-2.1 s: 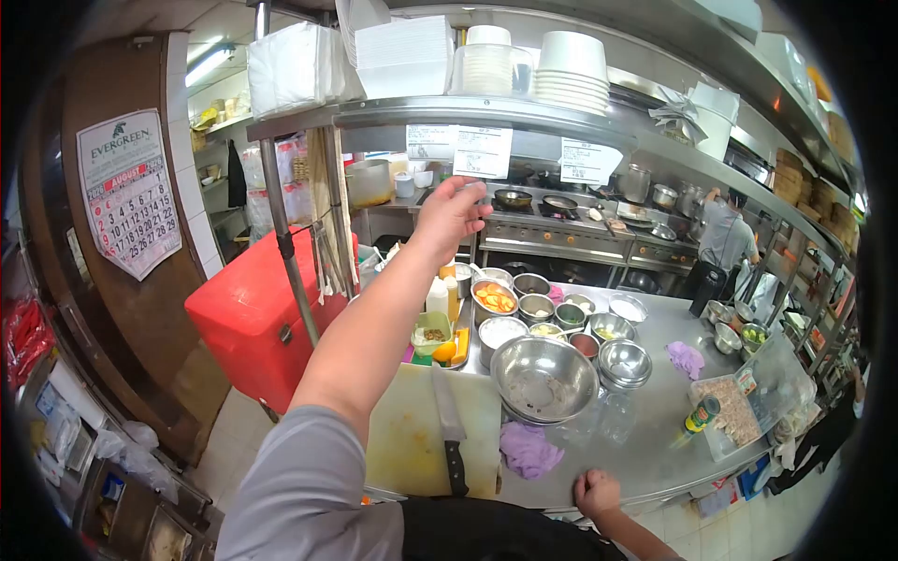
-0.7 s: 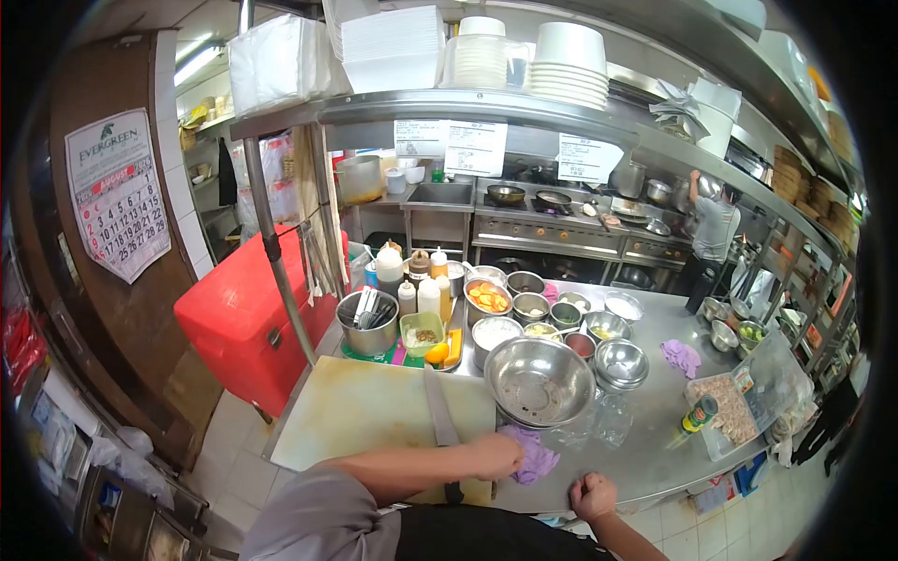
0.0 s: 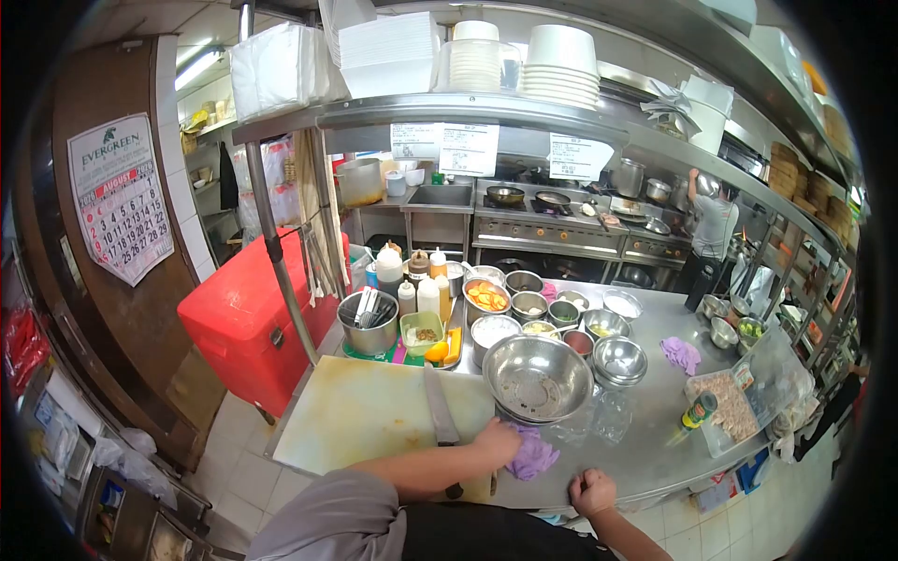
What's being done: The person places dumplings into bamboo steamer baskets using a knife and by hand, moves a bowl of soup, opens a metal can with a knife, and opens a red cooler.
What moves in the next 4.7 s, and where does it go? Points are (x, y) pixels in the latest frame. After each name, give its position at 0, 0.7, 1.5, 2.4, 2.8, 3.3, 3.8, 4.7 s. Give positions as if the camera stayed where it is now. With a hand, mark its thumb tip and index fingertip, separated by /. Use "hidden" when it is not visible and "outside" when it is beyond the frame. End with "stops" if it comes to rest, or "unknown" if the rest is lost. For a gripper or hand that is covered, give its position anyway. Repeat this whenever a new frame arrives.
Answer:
yellow-handled knife: (455, 339) (455, 339) (455, 339) (455, 339) (455, 339) (455, 339) (455, 333) (456, 317)
clear plastic bag: (608, 417) (608, 417) (608, 417) (608, 417) (608, 417) (608, 417) (608, 417) (592, 402)
left hand: (507, 451)/(511, 442) (515, 450)/(527, 438) (469, 501)/(464, 481) (467, 489)/(462, 471) (386, 393)/(382, 387) (416, 337)/(413, 334) (464, 351)/(461, 328) (450, 336)/(455, 319)
right hand: (576, 480)/(584, 481) (577, 479)/(584, 482) (569, 421)/(599, 392) (547, 423)/(567, 402) (573, 431)/(586, 411) (582, 461)/(586, 450) (582, 461)/(586, 450) (573, 425)/(588, 413)

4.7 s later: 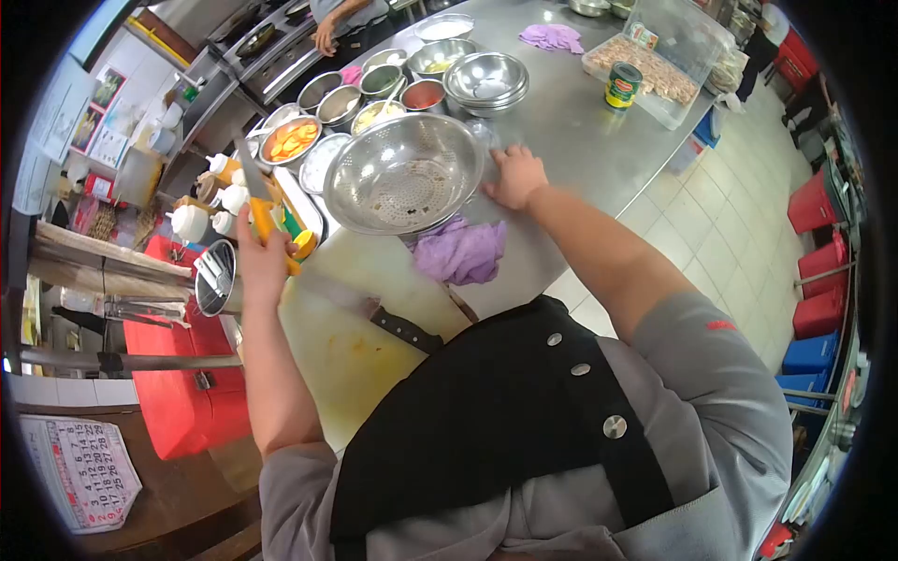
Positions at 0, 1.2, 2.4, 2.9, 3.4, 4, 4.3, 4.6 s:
yellow-handled knife: (261, 208) (390, 194) (394, 164) (359, 180) (649, 138) (779, 161) (785, 141) (758, 89)
green-labelled metal can: (622, 86) (622, 86) (622, 86) (622, 86) (622, 86) (622, 85) (626, 88) (634, 145)
large steel colander: (404, 174) (447, 151) (394, 150) (410, 168) (416, 160) stops
clear plastic bag: (491, 143) (507, 132) hidden hidden hidden hidden hidden hidden
left hand: (273, 231)/(264, 209) (402, 233)/(401, 225) (380, 236)/(376, 232) (362, 256)/(370, 234) (623, 157)/(639, 107) (632, 93)/(589, 70) (645, 103)/(612, 80) (650, 166)/(625, 129)
right hand: (491, 184)/(497, 158) (497, 163)/(492, 153) (485, 179)/(495, 142) (514, 196)/(502, 148) (678, 163)/(674, 143) (775, 146)/(773, 149) (796, 119)/(792, 130) (789, 62)/(785, 77)

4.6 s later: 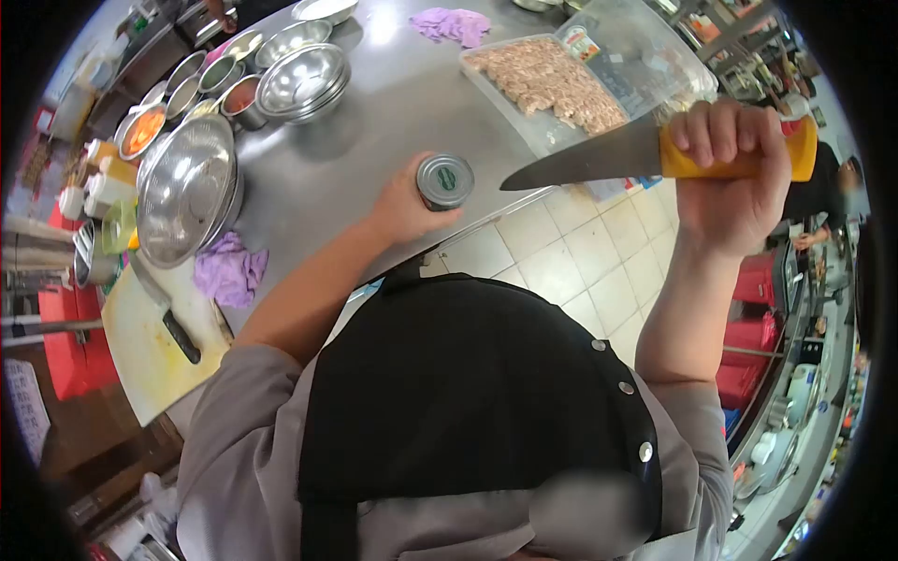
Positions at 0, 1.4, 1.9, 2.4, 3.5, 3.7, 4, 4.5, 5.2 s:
yellow-handled knife: (659, 151) (582, 76) (579, 76) (571, 71) (524, 60) (497, 59) (437, 38) (523, 53) (557, 61)
left hand: (456, 215)/(440, 158) (462, 220)/(436, 158) (466, 225)/(446, 159) (467, 221)/(447, 160) (460, 217)/(446, 166) (472, 208)/(440, 159) (471, 207)/(447, 164) (475, 197)/(430, 168) (464, 202)/(422, 161)
right hand: (777, 125)/(748, 150) outside/(649, 14) outside/(663, 3) outside outside outside outside outside outside/(634, 8)

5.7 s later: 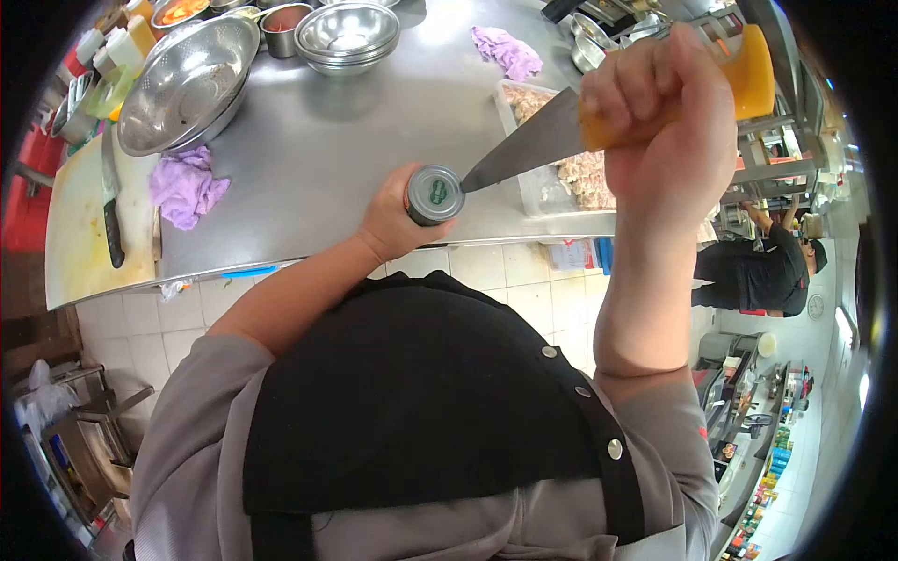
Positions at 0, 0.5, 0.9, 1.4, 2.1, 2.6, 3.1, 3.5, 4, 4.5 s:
yellow-handled knife: (586, 119) (456, 52) (529, 74) (521, 93) (492, 63) (508, 79) (512, 106) (499, 79) (494, 71) (519, 102)
green-labelled metal can: (434, 195) (434, 197) (424, 196) (406, 197) (408, 197) (417, 188) (406, 188) (411, 183) (397, 215) (421, 222)
left hand: (446, 219)/(427, 170) (441, 229)/(428, 172) (446, 225)/(426, 171) (433, 221)/(402, 165) (437, 230)/(410, 170) (442, 223)/(419, 165) (440, 214)/(408, 157) (443, 211)/(414, 158) (403, 230)/(384, 170) (200, 169)/(193, 172)
right hand: (683, 33)/(677, 94) outside outside/(596, 14) outside/(575, 32) outside outside/(565, 17) outside/(575, 54) outside/(552, 13) outside outside/(568, 42)

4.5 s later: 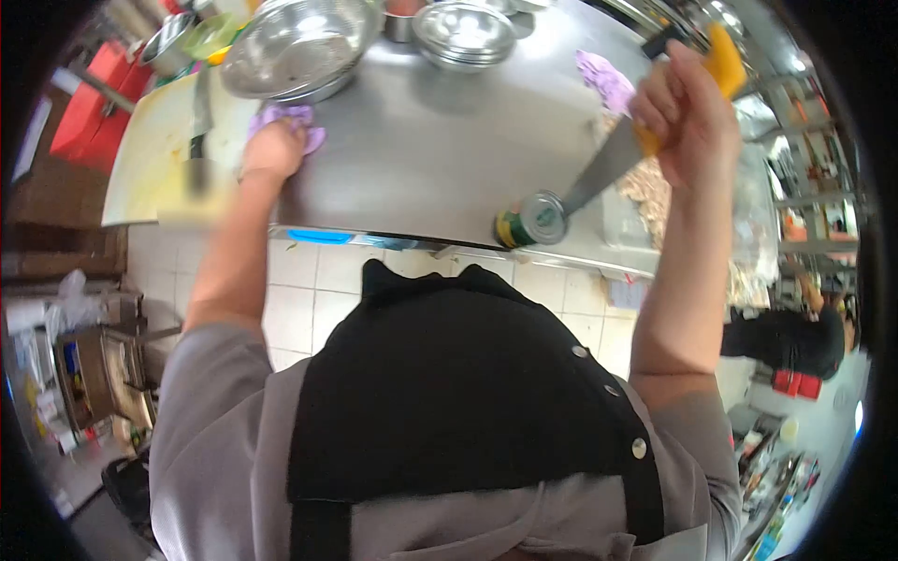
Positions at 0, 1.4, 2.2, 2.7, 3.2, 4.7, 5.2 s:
yellow-handled knife: (637, 135) (617, 82) (641, 132) (563, 67) (624, 112) (566, 43) (595, 92)
green-labelled metal can: (533, 222) (529, 174) (518, 178) (525, 180) (506, 178) (493, 167) (479, 173)
left hand: (301, 127)/(292, 128) (533, 216)/(514, 156) (526, 217)/(507, 161) (525, 221)/(510, 165) (519, 213)/(501, 161) (514, 213)/(493, 153) (512, 209)/(484, 149)
right hand: (676, 46)/(683, 91) outside/(654, 32) (719, 62)/(710, 128) outside (672, 3)/(676, 43) outside outside/(658, 44)

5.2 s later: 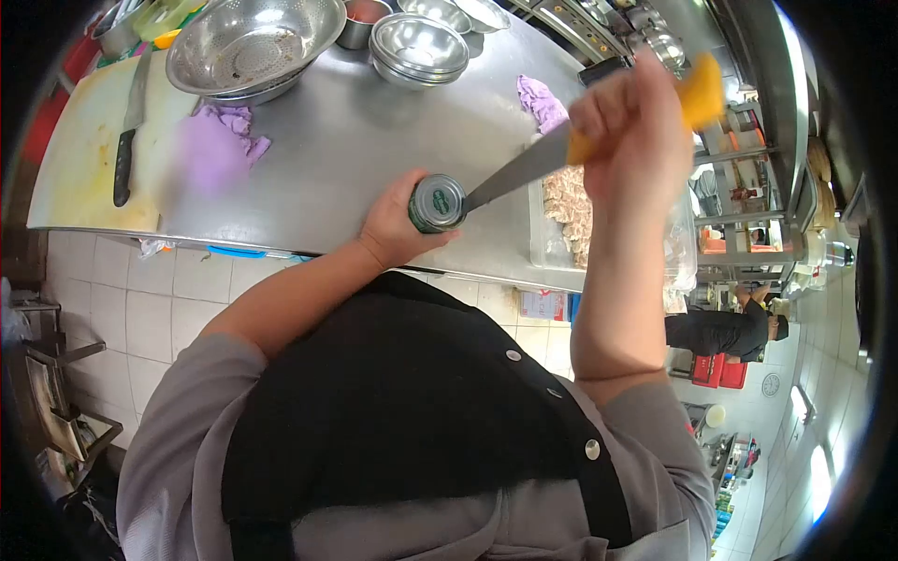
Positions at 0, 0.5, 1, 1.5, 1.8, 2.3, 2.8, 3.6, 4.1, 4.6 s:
yellow-handled knife: (575, 143) (551, 94) (590, 168) (517, 75) (554, 138) (596, 160) (554, 117) (544, 89) (521, 84) (564, 138)
left hand: (448, 232)/(426, 171) (453, 238)/(435, 175) (444, 235)/(423, 179) (446, 245)/(419, 183) (437, 240)/(414, 179) (445, 238)/(430, 190) (439, 236)/(419, 181) (434, 237)/(414, 179) (438, 235)/(422, 188) (433, 228)/(412, 177)
right hand: (647, 53)/(646, 110) outside/(601, 42) (673, 82)/(661, 136) outside/(566, 25) (595, 33)/(585, 75) (660, 51)/(647, 99) (607, 13)/(607, 51) outside/(586, 21) outside/(563, 20) (653, 32)/(639, 67)

